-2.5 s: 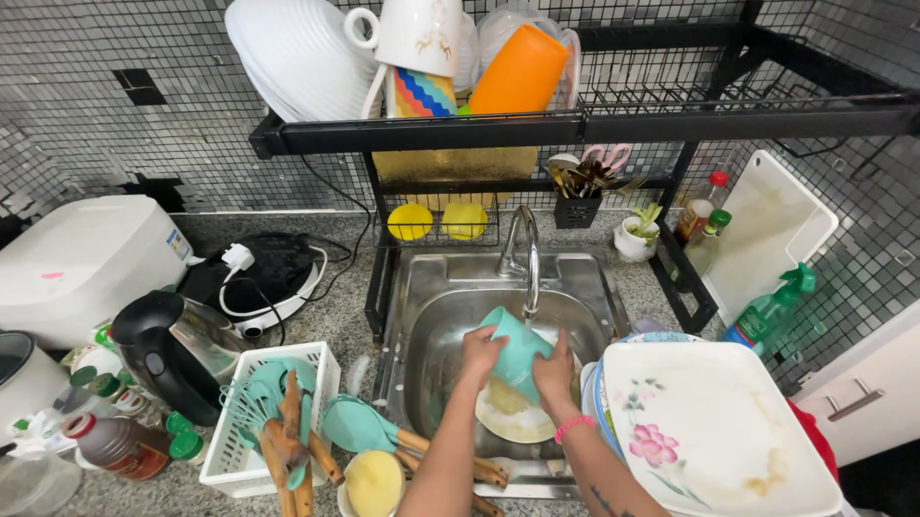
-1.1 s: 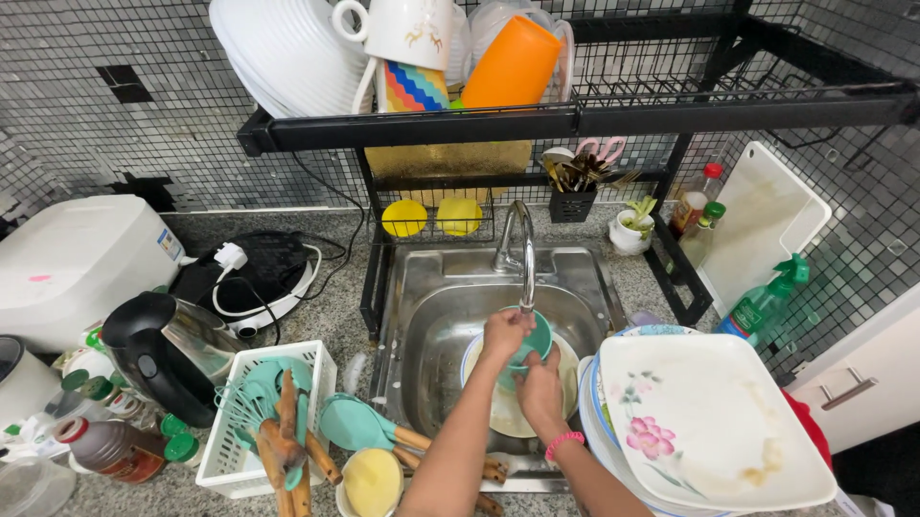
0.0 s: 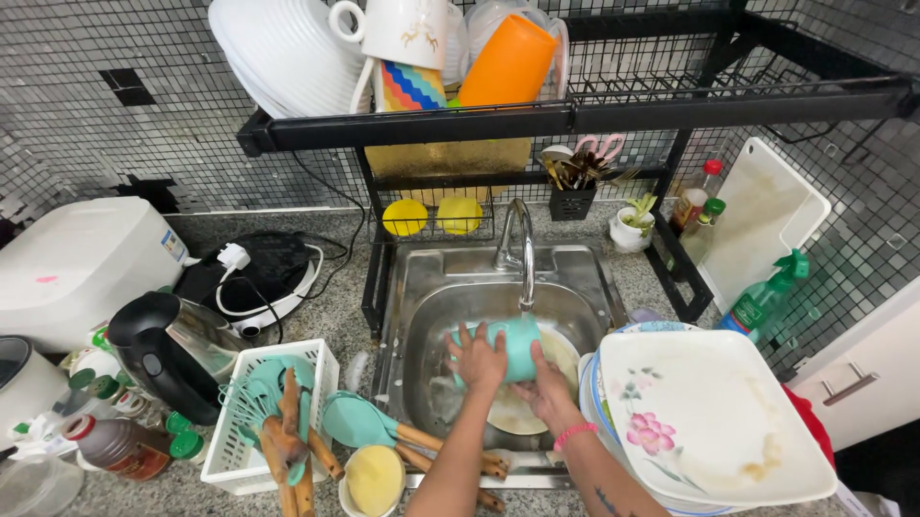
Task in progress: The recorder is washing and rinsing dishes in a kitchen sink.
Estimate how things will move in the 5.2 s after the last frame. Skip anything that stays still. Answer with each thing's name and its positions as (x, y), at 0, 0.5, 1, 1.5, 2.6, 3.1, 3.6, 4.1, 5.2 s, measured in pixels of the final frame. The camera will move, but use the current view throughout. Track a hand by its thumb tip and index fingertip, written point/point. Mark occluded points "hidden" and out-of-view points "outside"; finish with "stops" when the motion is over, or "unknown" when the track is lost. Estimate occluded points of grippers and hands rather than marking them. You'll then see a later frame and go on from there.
teal plastic utensil holder cup: (503, 352) (526, 336) (532, 339) (539, 352) (504, 341) (537, 338) (533, 339) (536, 341) (488, 347)
left hand: (501, 334)/(480, 323) (532, 335)/(533, 318) (526, 309)/(492, 290) (535, 337)/(535, 322) (483, 348)/(454, 347) (522, 353)/(517, 341) (515, 358)/(515, 349) (516, 358)/(514, 352) (462, 330)/(439, 343)
right hand: (533, 344)/(529, 358) (566, 350)/(537, 350) (573, 358)/(544, 354) (577, 382)/(539, 377) (515, 350)/(522, 359) (524, 373)/(540, 367) (522, 377)/(538, 371) (525, 378)/(541, 372) (539, 354)/(533, 371)

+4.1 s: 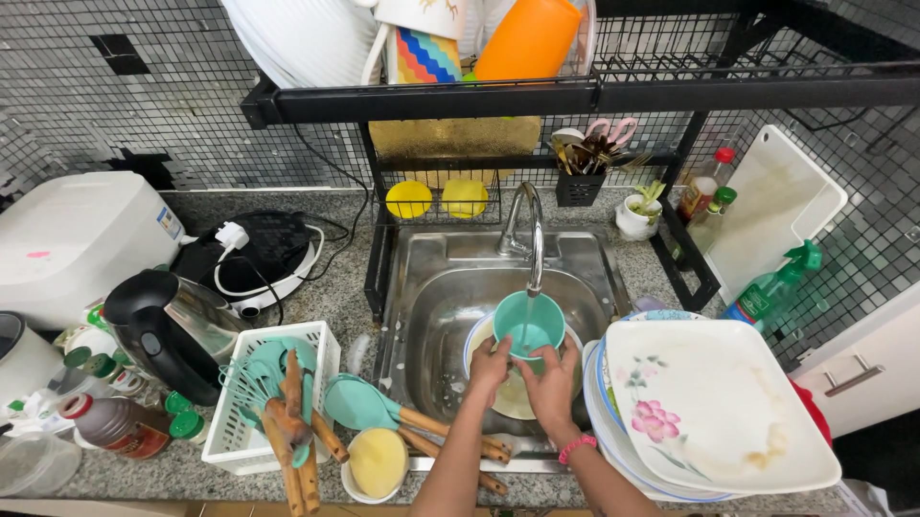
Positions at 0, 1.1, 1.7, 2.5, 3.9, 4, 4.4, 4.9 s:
teal plastic utensil holder cup: (529, 326) (481, 331) (518, 334) (528, 333) (524, 329) (520, 326) (501, 333) (475, 334)
left hand: (509, 342)/(507, 337) (455, 314)/(432, 327) (541, 338)/(500, 288) (536, 353)/(510, 295) (535, 339)/(515, 301) (533, 341)/(513, 309) (522, 327)/(473, 295) (452, 313)/(423, 320)
right hand: (517, 363)/(533, 356) (532, 339)/(525, 356) (546, 320)/(553, 317) (537, 337)/(550, 323) (531, 335)/(544, 325) (531, 336)/(544, 326) (527, 319)/(523, 311) (508, 315)/(510, 314)

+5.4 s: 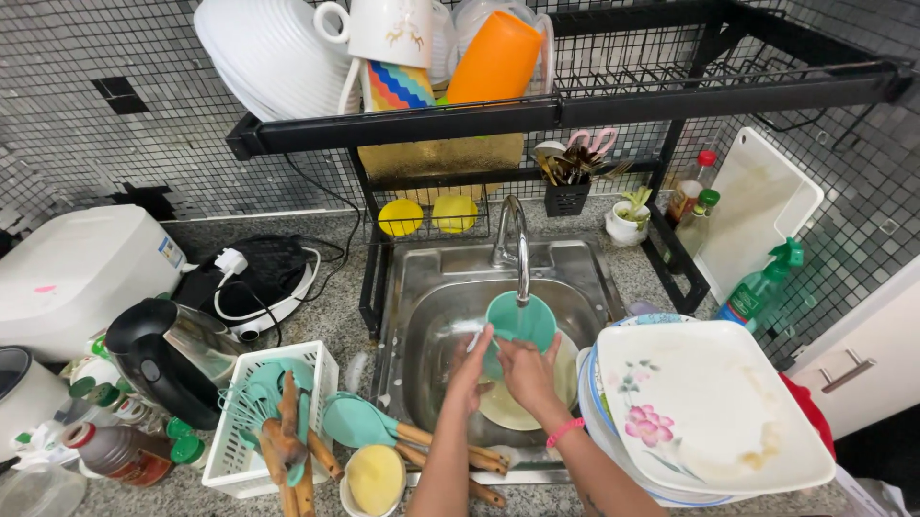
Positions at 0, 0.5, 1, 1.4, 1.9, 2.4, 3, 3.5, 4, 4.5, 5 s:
teal plastic utensil holder cup: (517, 330) (507, 336) (519, 339) (518, 340) (534, 332) (523, 363) (519, 352) (514, 347) (490, 342) (491, 345) (513, 358)
left hand: (484, 332)/(469, 336) (488, 349)/(482, 332) (494, 348)/(495, 333) (494, 350)/(494, 333) (512, 332)/(498, 322) (521, 324)/(500, 312) (538, 363)/(498, 335) (507, 329)/(511, 346) (471, 326)/(502, 342) (455, 325)/(483, 336) (473, 318)/(489, 330)
right hand: (501, 354)/(497, 338) (515, 377)/(505, 357) (523, 383)/(513, 371) (521, 383)/(512, 372) (529, 360)/(521, 345) (526, 335)/(524, 318) (533, 312)/(535, 293) (527, 321)/(540, 302) (509, 317)/(517, 308) (479, 342)/(508, 310) (494, 378)/(553, 325)

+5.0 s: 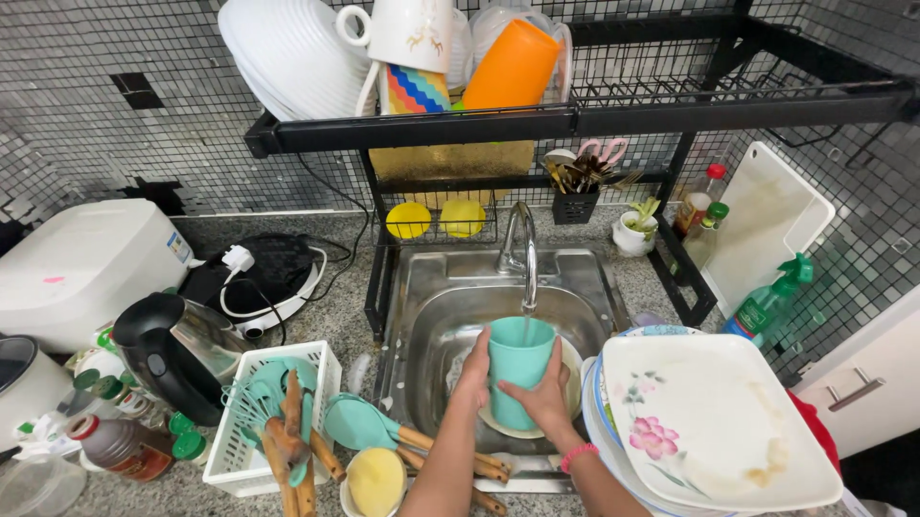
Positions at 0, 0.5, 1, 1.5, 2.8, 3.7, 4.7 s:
teal plastic utensil holder cup: (519, 371) (534, 361) (543, 363) (548, 356) (506, 357) (537, 357) (510, 366)
left hand: (480, 328)/(494, 341) (505, 336)/(512, 319) (514, 330)/(520, 319) (528, 330)/(524, 317) (539, 329)/(526, 317) (533, 349)/(504, 323) (474, 358)/(454, 358)
right hand: (500, 390)/(561, 338) (509, 389)/(577, 349) (510, 384)/(583, 355) (518, 380)/(587, 357) (525, 357)/(553, 365) (568, 356)/(537, 361) (520, 362)/(536, 360)

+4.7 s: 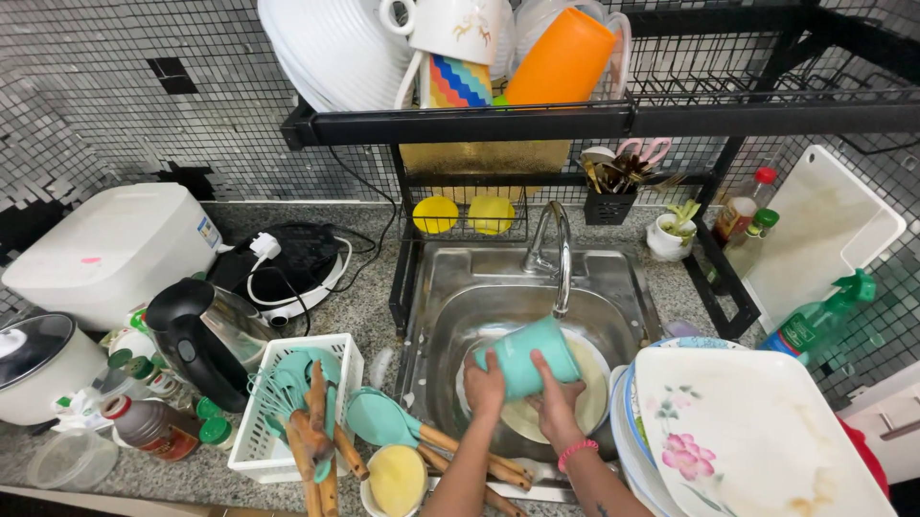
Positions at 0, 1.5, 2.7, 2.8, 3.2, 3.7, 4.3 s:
teal plastic utensil holder cup: (526, 359) (554, 362) (532, 367) (532, 364) (564, 353) (716, 281) (703, 253)
left hand: (490, 349)/(471, 348) (536, 345)/(528, 323) (553, 373)/(489, 320) (561, 378)/(495, 319) (606, 378)/(531, 309) (676, 296)/(622, 257) (668, 290)/(675, 261)
right hand: (538, 356)/(553, 355) (574, 352)/(554, 363) (583, 371)/(535, 378) (587, 370)/(542, 374) (624, 361)/(543, 370) (747, 287)/(775, 295) (681, 283)/(734, 259)

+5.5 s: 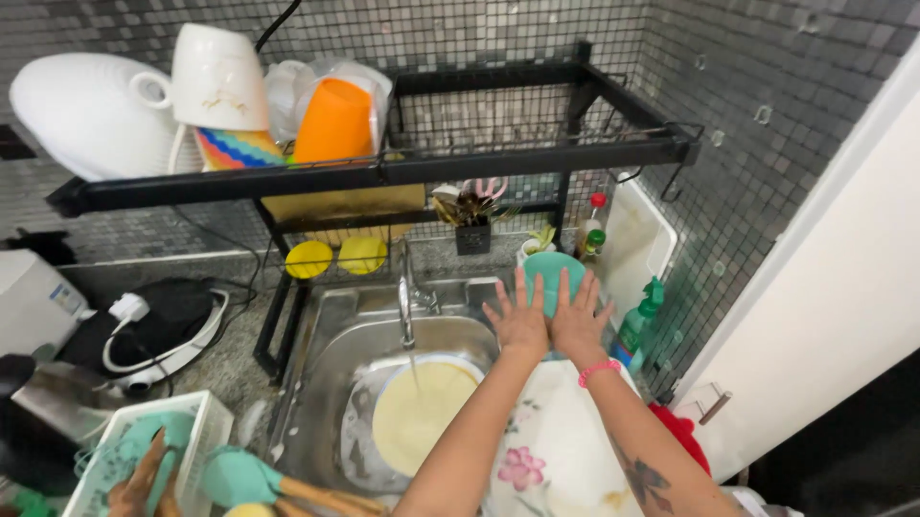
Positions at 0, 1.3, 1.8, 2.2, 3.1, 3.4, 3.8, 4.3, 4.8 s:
teal plastic utensil holder cup: (552, 283) (571, 310) stops
bunch of teal spoons with wooden handles: (290, 493) outside outside (301, 489) (438, 433) (434, 427) (435, 419) (426, 409) (421, 393)
left hand: (540, 323)/(536, 276) (372, 505)/(361, 459) (351, 492)/(337, 459) (354, 484)/(338, 444) (422, 446)/(414, 432) (440, 456)/(430, 448) (425, 454)/(430, 434) (419, 388)/(436, 406) (428, 348)/(446, 356)
right hand: (542, 315)/(568, 272) (379, 512)/(382, 492) outside/(348, 505) outside/(358, 505) (428, 423)/(437, 433) (447, 431)/(439, 430) (458, 386)/(458, 388) (430, 387)/(433, 375) (455, 417)/(464, 402)

